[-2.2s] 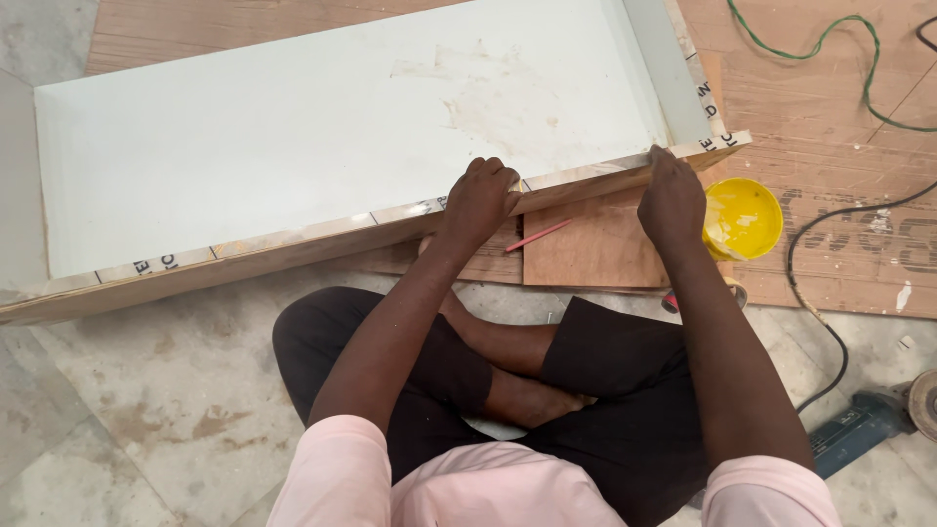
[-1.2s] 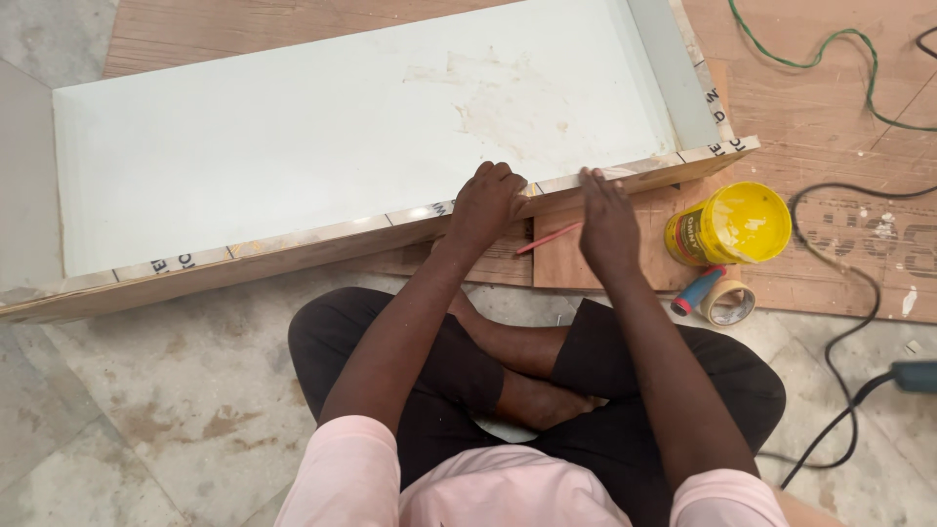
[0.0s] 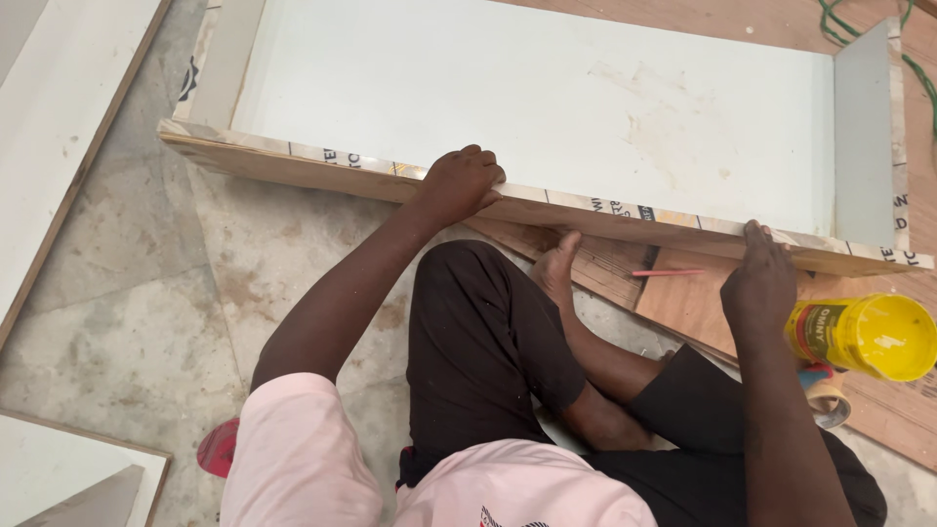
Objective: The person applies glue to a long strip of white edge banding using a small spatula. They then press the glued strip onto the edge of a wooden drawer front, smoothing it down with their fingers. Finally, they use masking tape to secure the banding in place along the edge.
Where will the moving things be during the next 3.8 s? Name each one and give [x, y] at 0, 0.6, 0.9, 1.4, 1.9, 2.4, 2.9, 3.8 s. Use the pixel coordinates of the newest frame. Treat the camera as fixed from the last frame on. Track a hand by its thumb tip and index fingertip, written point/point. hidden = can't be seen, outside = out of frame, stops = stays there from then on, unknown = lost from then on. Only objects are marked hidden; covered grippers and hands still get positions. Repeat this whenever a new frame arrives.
left hand: [496, 200]/[496, 185] [496, 203]/[496, 188] [496, 204]/[493, 190] [485, 197]/[489, 186] [467, 207]/[463, 199] [460, 199]/[457, 198] [456, 199]/[447, 187] [401, 201]/[391, 178]
right hand: [752, 263]/[752, 226] [555, 227]/[546, 196] [582, 238]/[568, 202] [593, 248]/[579, 214] [525, 218]/[510, 202] [509, 208]/[504, 201] [511, 203]/[504, 196] [511, 199]/[503, 192]

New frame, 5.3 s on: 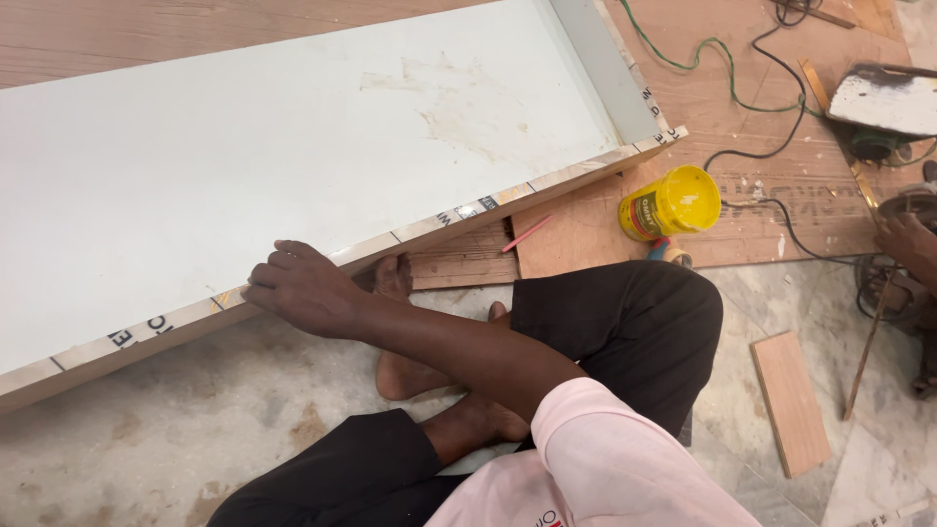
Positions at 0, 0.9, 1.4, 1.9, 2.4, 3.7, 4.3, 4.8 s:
left hand: [186, 251]/[178, 239] outside outside outside outside outside [123, 278]/outside [117, 278]/outside
right hand: [268, 298]/[250, 293] [304, 256]/[291, 252] [308, 255]/[293, 250] [306, 254]/[292, 251] [312, 254]/[296, 249] [273, 326]/[247, 277] [267, 233]/[239, 234] [272, 230]/[251, 243]

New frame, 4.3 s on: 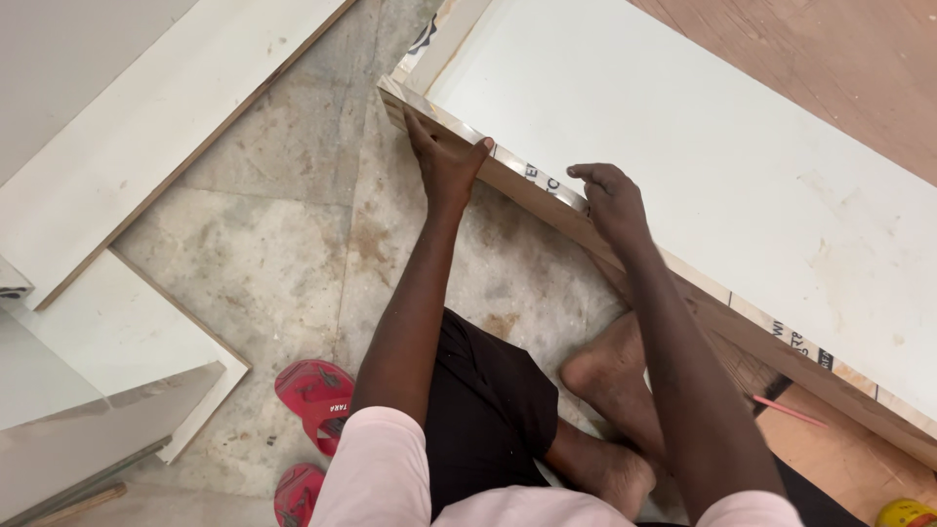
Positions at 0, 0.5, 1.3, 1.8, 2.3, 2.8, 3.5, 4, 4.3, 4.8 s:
left hand: [493, 144]/[404, 112] [489, 141]/[408, 111] [693, 238]/[710, 197] [827, 315]/[875, 280] [834, 313]/[878, 277] [841, 314]/[883, 276] [846, 318]/[891, 279] [845, 321]/[885, 283] [836, 321]/[875, 280] [902, 345]/[933, 316]
right hand: [591, 190]/[573, 176] [595, 191]/[571, 188] [896, 378]/outside outside outside outside [916, 369]/outside [918, 372]/outside [908, 363]/outside outside

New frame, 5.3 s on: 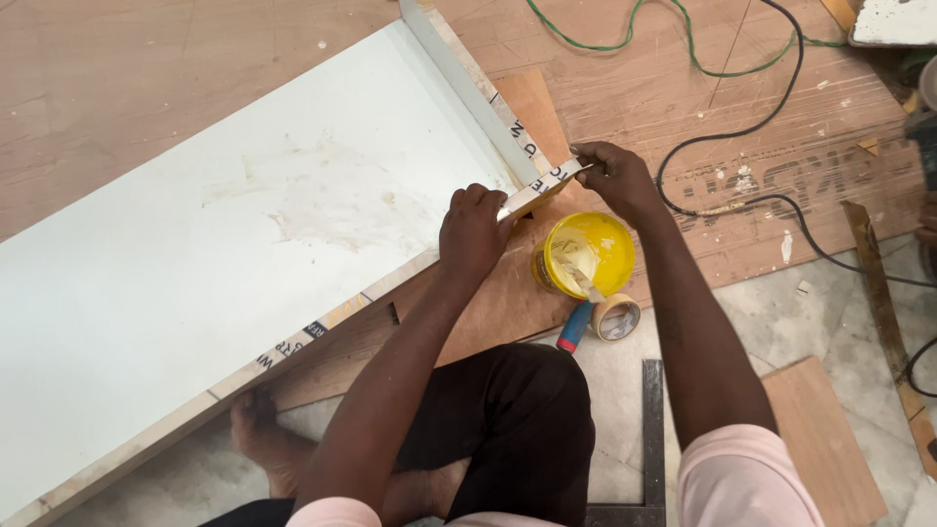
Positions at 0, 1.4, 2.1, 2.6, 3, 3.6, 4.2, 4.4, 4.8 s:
left hand: [512, 223]/[502, 199] [517, 227]/[507, 212] [517, 228]/[507, 213] [512, 224]/[500, 214] [96, 261]/[43, 248] outside outside stops
right hand: [581, 177]/[575, 151] [603, 181]/[590, 171] [600, 184]/[590, 175] [579, 175]/[580, 175] [266, 525]/[268, 432] [150, 433]/[118, 388] [31, 512]/[12, 503] [29, 513]/[9, 506] [24, 515]/[1, 503]

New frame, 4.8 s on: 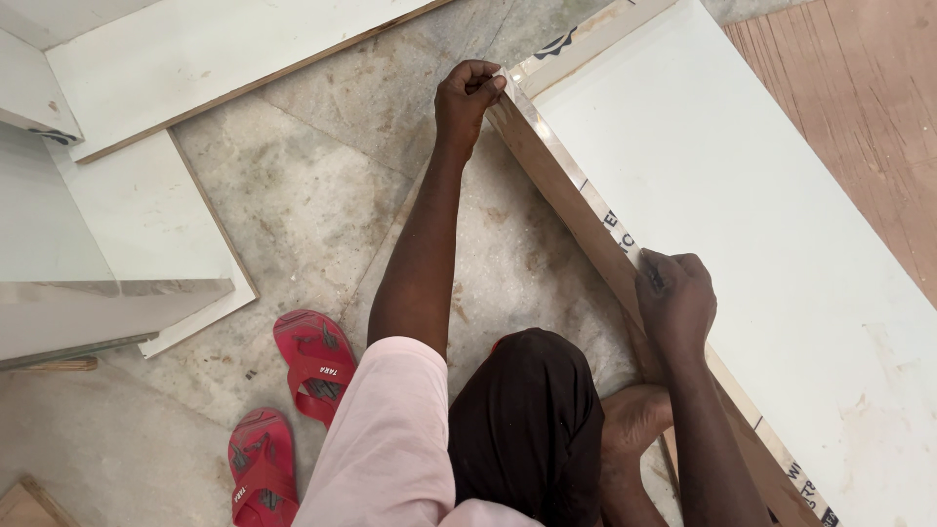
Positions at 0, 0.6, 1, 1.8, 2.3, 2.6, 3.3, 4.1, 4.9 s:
white laminated wooden drawer: [744, 285] [744, 285] [744, 285] [744, 285] [744, 285] [758, 314] [780, 310] [736, 304] [755, 342]
left hand: [502, 78]/[498, 70] [504, 79]/[500, 69] [507, 80]/[503, 72] [519, 94]/[509, 89] [485, 102]/[476, 89] [466, 87]/[480, 97] [476, 148]/[487, 145] [432, 247]/[450, 252] [467, 401]/[463, 359]
right hand: [640, 272]/[647, 255] [644, 273]/[652, 257] [644, 277]/[653, 260] [639, 290]/[673, 254] [657, 291]/[661, 287] [664, 315]/[673, 310] [695, 355]/[707, 355] [704, 436]/[733, 429] [613, 455]/[615, 414]

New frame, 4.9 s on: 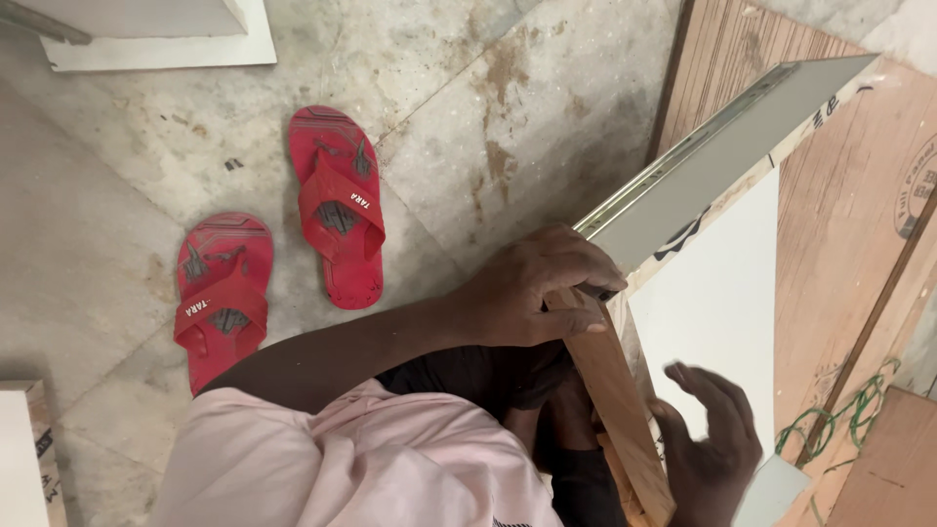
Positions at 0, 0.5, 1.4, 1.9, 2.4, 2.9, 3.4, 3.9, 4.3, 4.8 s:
left hand: [598, 329]/[618, 286] [600, 317]/[611, 280] [595, 322]/[614, 285] [604, 323]/[612, 286] [597, 322]/[602, 286] [598, 318]/[605, 287] [605, 309]/[599, 294] [599, 313]/[602, 288] [603, 311]/[604, 293] [604, 307]/[611, 287]
right hand: [647, 400]/[677, 372] [618, 353]/[642, 333] [615, 359]/[636, 341] [615, 358]/[637, 342] [613, 359]/[632, 344] [618, 356]/[637, 338] stops

